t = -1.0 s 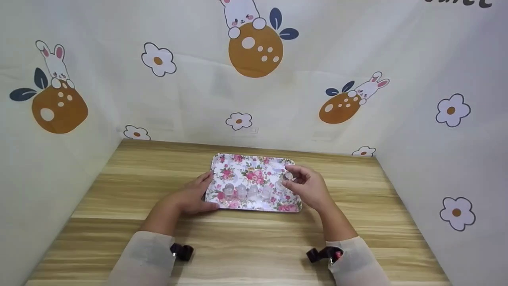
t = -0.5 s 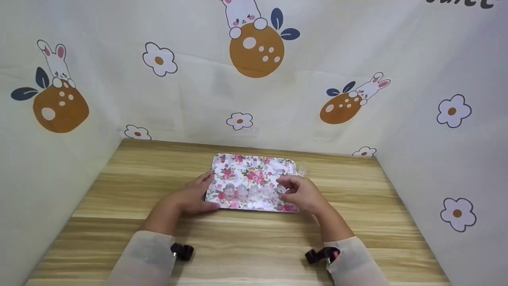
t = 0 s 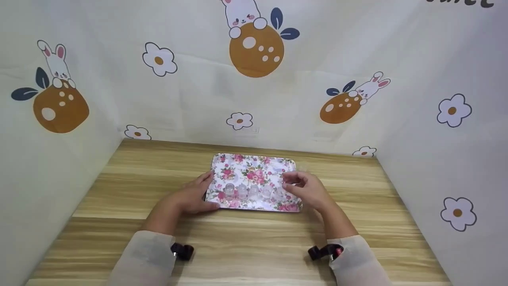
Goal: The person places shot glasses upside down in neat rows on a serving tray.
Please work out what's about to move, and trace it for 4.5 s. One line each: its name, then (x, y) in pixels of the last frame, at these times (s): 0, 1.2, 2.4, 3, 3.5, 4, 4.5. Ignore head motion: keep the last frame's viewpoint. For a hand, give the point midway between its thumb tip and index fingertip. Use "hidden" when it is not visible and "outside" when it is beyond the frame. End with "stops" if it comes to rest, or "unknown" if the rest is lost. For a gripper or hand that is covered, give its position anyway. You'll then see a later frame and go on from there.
clear shot glass: hidden (303, 171) (304, 173) (307, 172) (300, 172) (298, 180) (293, 191)
right hand: (281, 184) (300, 172) (301, 176) (303, 175) (301, 173) (294, 182) (288, 192)

